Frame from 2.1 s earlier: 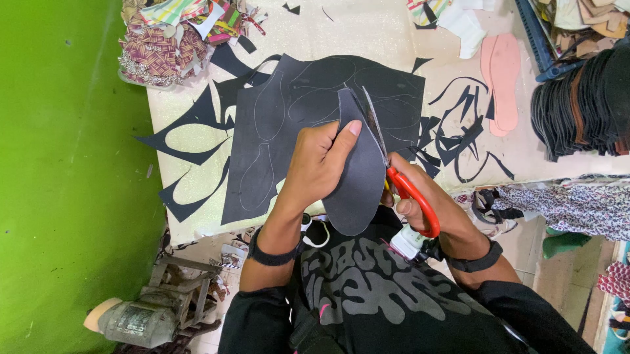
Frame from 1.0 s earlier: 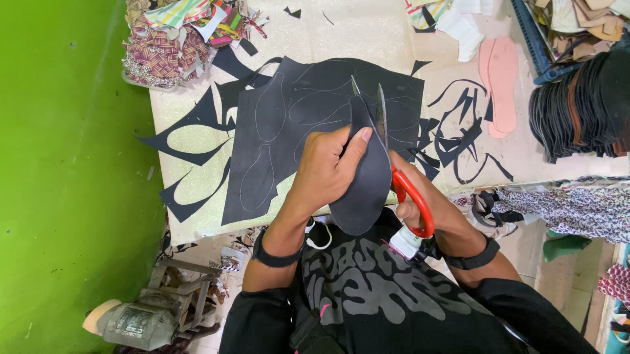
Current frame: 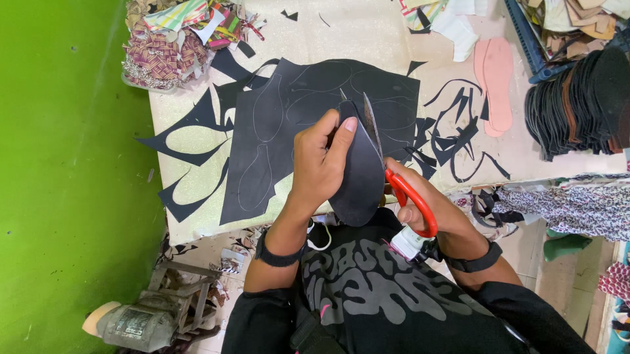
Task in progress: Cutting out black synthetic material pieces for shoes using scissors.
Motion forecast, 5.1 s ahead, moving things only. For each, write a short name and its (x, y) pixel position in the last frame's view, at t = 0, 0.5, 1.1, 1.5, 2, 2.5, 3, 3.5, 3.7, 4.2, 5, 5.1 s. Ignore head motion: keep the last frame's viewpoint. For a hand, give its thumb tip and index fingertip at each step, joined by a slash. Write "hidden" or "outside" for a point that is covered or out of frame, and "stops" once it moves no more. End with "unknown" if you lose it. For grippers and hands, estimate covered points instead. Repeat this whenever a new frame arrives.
scissors with red and yellow handles: (387, 171) (388, 170) (386, 169) (385, 164) (385, 161) (385, 156) (395, 150) (404, 153) (414, 152) (423, 158) (434, 150) (435, 154)
black teardrop-shaped shoe piece: (360, 172) (361, 173) (362, 178) (360, 179) (364, 180) (363, 179) (353, 164) (338, 173) (335, 171) (349, 172) (352, 159) (353, 157)
left hand: (353, 119)/(335, 143) (352, 119)/(335, 143) (356, 122)/(339, 145) (360, 123)/(341, 146) (364, 128)/(347, 149) (359, 134)/(341, 155) (339, 133)/(351, 125) (329, 135)/(340, 135) (327, 133)/(337, 127) (348, 131)/(350, 122) (345, 130)/(345, 123) (346, 128)/(345, 127)
right hand: (401, 218)/(365, 174) (405, 215)/(378, 180) (394, 214)/(361, 161) (392, 205)/(367, 173) (388, 199)/(361, 148) (391, 190)/(366, 151) (384, 168)/(398, 154) (403, 167)/(419, 155) (412, 165)/(431, 153) (419, 165)/(430, 162) (424, 165)/(426, 156) (427, 189)/(424, 144)

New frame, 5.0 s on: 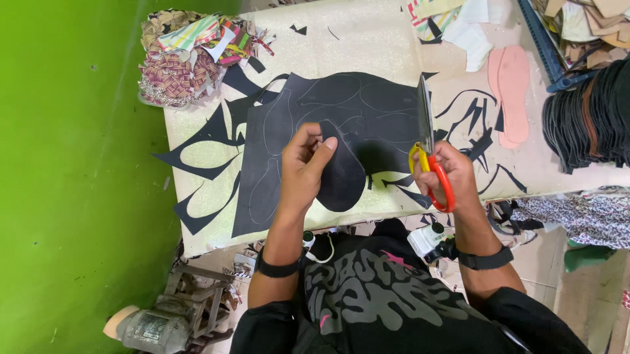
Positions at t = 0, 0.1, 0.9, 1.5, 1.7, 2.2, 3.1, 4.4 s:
scissors with red and yellow handles: (430, 157) (428, 164) (382, 176) (371, 181) stops
black teardrop-shaped shoe piece: (342, 170) (343, 169) (340, 176) (341, 179) (344, 181) (343, 181) (347, 187) (348, 189)
left hand: (334, 142)/(334, 135) (335, 140)/(334, 138) (339, 145)/(338, 136) (342, 144)/(336, 145) (341, 144)/(335, 147) (341, 144)/(333, 150) (346, 150)/(340, 157) (348, 149)/(346, 158)
right hand: (418, 174)/(422, 163) (419, 200)/(417, 153) (400, 219)/(372, 181) (381, 225)/(359, 185) (383, 226)/(357, 186) (382, 234)/(363, 187) (382, 235)/(368, 188) (382, 234)/(370, 192)

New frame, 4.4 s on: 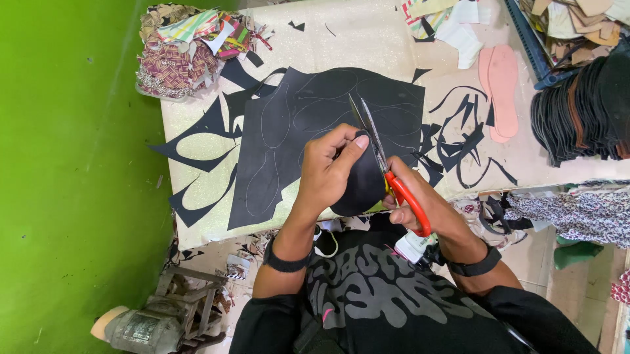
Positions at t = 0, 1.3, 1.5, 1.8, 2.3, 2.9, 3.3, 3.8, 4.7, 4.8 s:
scissors with red and yellow handles: (388, 174) (394, 176) (395, 177) (391, 177) (393, 174) (408, 181) (405, 190) stops
black teardrop-shaped shoe piece: (363, 179) (367, 183) (366, 185) (367, 186) (368, 190) (368, 170) (376, 171) (379, 173) (374, 176) (375, 179)
left hand: (363, 139)/(361, 148) (369, 142)/(363, 154) (369, 141)/(364, 153) (371, 142)/(366, 153) (376, 146)/(371, 157) (360, 135)/(363, 136) (368, 130)/(362, 136) (367, 129)/(361, 125) (373, 146)/(353, 127) (374, 148)/(355, 129)
right hand: (400, 222)/(382, 184) (410, 228)/(393, 186) (410, 221)/(396, 188) (394, 229)/(384, 172) (401, 218)/(392, 187) (412, 212)/(410, 187) (419, 223)/(394, 193) (408, 213)/(397, 197) (416, 221)/(394, 196) (414, 221)/(390, 194)

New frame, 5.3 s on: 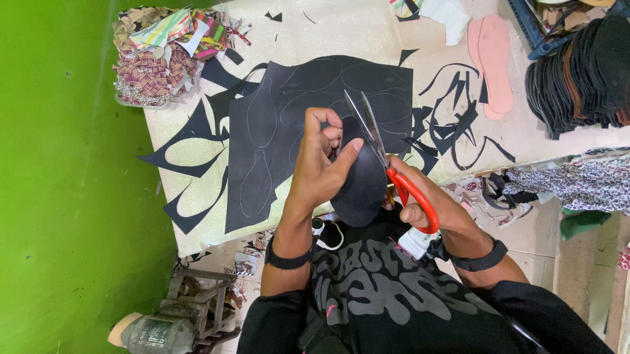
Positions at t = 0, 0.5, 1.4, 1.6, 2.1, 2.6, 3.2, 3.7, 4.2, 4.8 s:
scissors with red and yellow handles: (389, 171) (389, 141) (413, 128) (396, 152) (396, 152) (396, 152) (396, 152) (378, 122) (376, 128) (381, 130)
black teardrop-shaped shoe piece: (361, 176) (338, 159) (419, 148) (462, 148) (629, 129) outside hidden hidden hidden hidden
black sheet with traced outlines: (300, 118) (300, 118) (300, 118) (300, 118) (300, 118) (300, 118) (300, 118) (300, 118) (285, 121) (289, 122)
left hand: (361, 141)/(339, 126) (330, 131)/(331, 113) (406, 117)/(402, 110) (451, 110)/(449, 96) (572, 147)/(565, 136) (553, 133)/(547, 129) (345, 137)/(346, 138) (294, 164)/(295, 163) (250, 180)/(228, 174) (227, 198)/(220, 197)
right hand: (408, 218)/(380, 181) (379, 156)/(390, 150) (436, 151)/(422, 146) (493, 165)/(471, 163) outside outside (464, 119)/(465, 110) (382, 145)/(392, 124) (384, 152)/(395, 130) (392, 155)/(400, 132)

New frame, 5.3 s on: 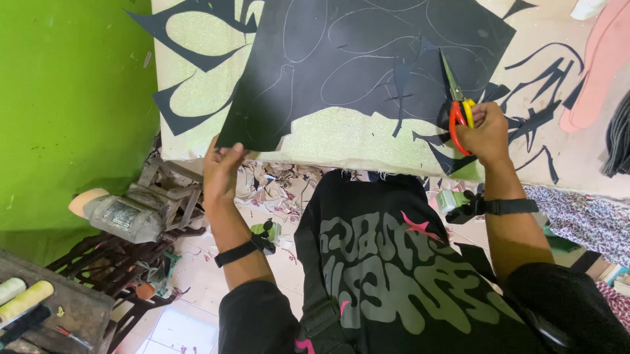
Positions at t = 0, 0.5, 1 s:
scissors with red and yellow handles: (459, 104) (415, 120) (504, 109)
thin pointed black offcut: (401, 81) (395, 99) hidden
left hand: (240, 146)/(232, 130) (255, 132)/(237, 119) (250, 129)/(235, 117)
right hand: (458, 126)/(474, 112) (424, 144)/(425, 128) (490, 131)/(498, 124)

